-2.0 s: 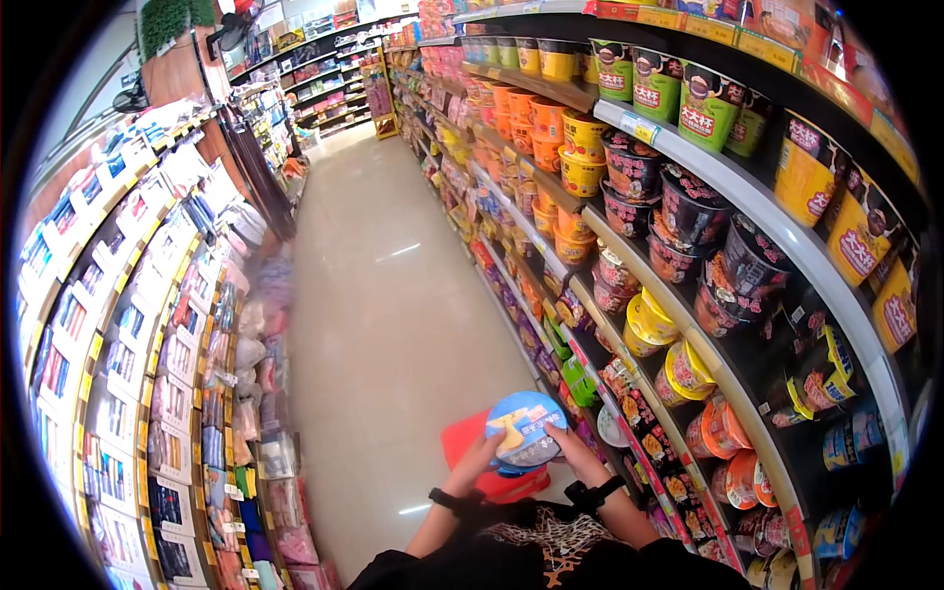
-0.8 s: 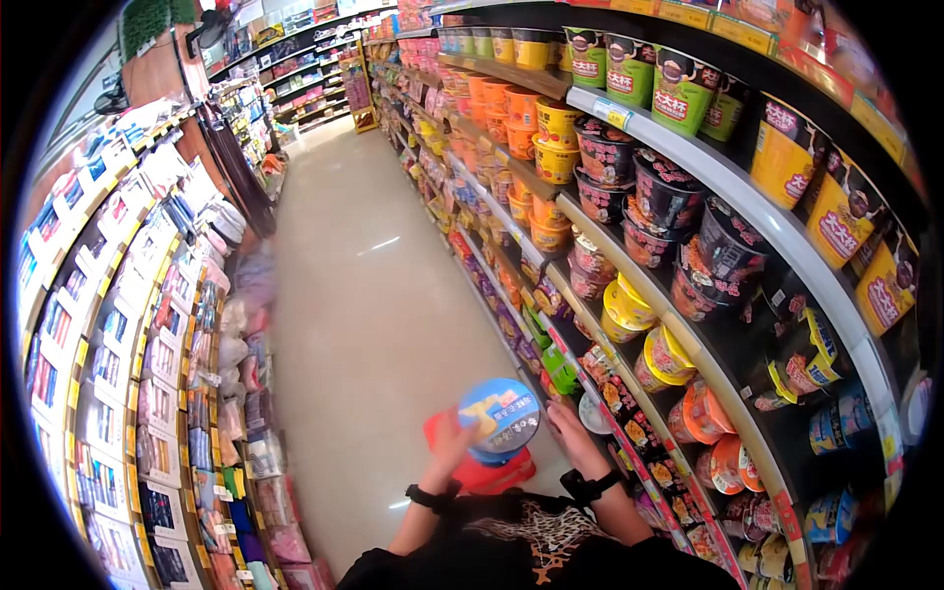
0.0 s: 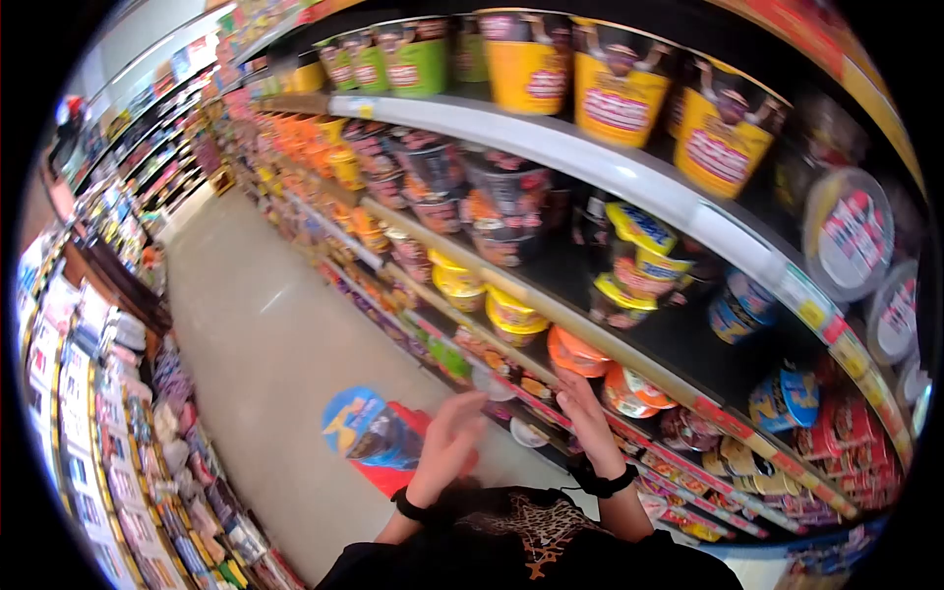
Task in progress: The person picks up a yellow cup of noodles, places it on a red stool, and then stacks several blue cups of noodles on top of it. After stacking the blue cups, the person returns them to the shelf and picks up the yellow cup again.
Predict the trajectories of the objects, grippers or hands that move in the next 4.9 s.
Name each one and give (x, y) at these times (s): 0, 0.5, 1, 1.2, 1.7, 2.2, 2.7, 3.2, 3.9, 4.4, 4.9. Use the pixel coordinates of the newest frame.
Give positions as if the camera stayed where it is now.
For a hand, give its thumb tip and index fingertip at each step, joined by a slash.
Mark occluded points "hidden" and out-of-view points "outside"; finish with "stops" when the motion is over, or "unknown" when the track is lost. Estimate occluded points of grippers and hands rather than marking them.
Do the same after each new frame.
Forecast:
blue noodle cup: (785, 400) (785, 400) (785, 400) (786, 396) (785, 394) (728, 392) (524, 400) (349, 411) (329, 407) stops
left hand: (480, 424)/(483, 397) (685, 441)/(695, 418) (778, 419)/(776, 380) (783, 414)/(778, 372) (785, 419)/(784, 361) (724, 445)/(709, 363) (540, 468)/(453, 396) (359, 459)/(293, 422) (320, 449)/(285, 411) stops
right hand: (558, 396)/(558, 370) (764, 439)/(764, 419) (811, 456)/(813, 433) (811, 453)/(811, 431) (802, 445)/(808, 420) (767, 452)/(769, 409) (593, 455)/(585, 386) (407, 448)/(392, 387) (372, 422)/(366, 383) (377, 421)/(370, 385) (390, 423)/(382, 386)

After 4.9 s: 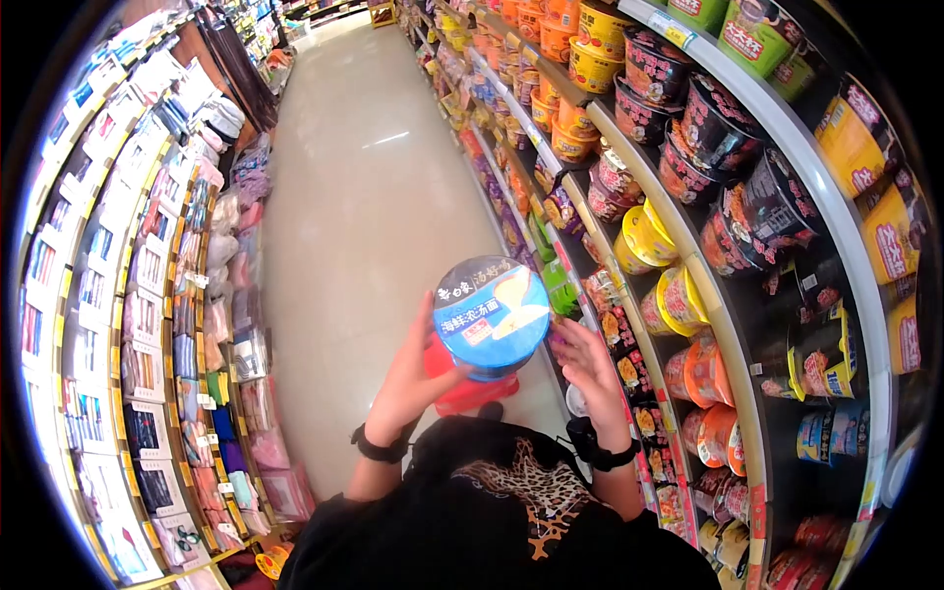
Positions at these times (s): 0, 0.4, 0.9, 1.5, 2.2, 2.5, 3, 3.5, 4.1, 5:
blue noodle cup: (850, 431) (850, 431) (850, 431) (850, 431) (841, 454) (836, 465) (828, 483) (792, 496) (727, 433) (498, 298)
left hand: (467, 369)/(431, 294) (479, 380)/(434, 293) (665, 466)/(693, 378) (808, 482)/(820, 448) (869, 417)/(867, 418) (865, 416)/(862, 416) (813, 501)/(840, 447) (753, 528)/(793, 473) (689, 498)/(707, 410) (488, 377)/(436, 302)
right hand: (563, 370)/(569, 321) (593, 375)/(597, 331) (697, 432)/(709, 394) (801, 516)/(812, 489) (851, 496)/(854, 471) (848, 487)/(848, 464) (807, 519)/(823, 504) (771, 531)/(791, 511) (717, 496)/(741, 444) (543, 375)/(570, 291)

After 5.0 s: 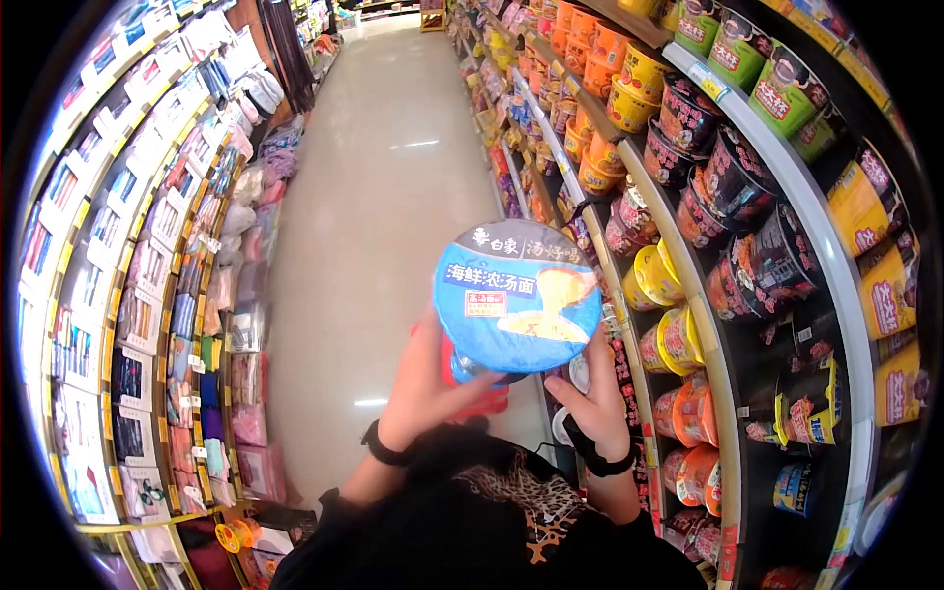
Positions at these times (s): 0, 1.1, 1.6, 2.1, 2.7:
left hand: (496, 374)/(460, 296) (486, 368)/(447, 285) (463, 366)/(410, 297) (603, 452)/(611, 405) (744, 531)/(784, 492)
right hand: (546, 380)/(582, 307) (542, 371)/(582, 304) (563, 383)/(605, 320) (666, 447)/(712, 399) (747, 547)/(782, 529)

